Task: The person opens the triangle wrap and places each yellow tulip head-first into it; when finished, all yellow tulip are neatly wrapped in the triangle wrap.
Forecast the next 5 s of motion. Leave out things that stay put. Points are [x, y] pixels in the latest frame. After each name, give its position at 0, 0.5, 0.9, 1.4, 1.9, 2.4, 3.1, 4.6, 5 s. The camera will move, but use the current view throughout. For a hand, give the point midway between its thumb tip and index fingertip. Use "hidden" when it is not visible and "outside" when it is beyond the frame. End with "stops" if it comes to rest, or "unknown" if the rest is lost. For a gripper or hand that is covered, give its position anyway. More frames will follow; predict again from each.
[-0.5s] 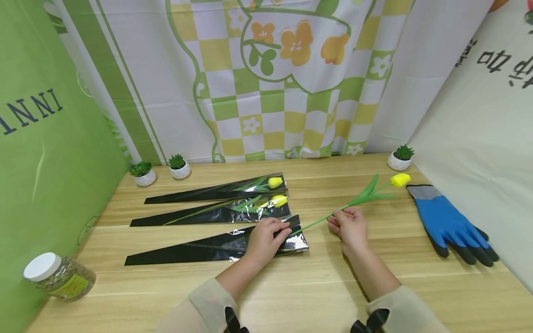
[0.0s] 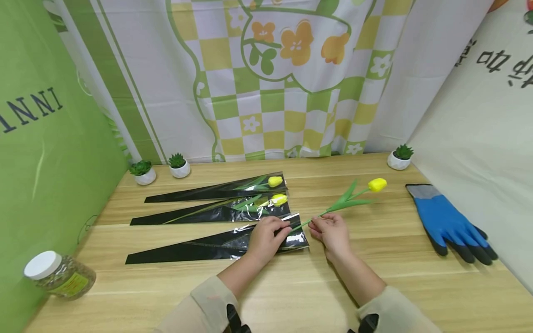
yellow tulip with green stem: [332, 209] [326, 211] [324, 211] [323, 217] [324, 218] [324, 219] [325, 219] [312, 220] [307, 222]
right hand: [319, 216] [309, 219] [309, 220] [311, 225] [318, 224] [352, 208] [350, 208] [336, 208] [329, 210]

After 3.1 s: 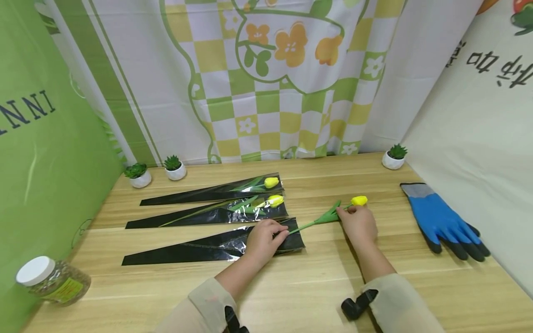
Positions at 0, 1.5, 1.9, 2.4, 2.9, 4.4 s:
yellow tulip with green stem: [321, 219] [308, 220] [303, 222] [304, 222] [304, 223] [293, 229]
right hand: [346, 208] [332, 208] [325, 210] [336, 206] [345, 206] [304, 226]

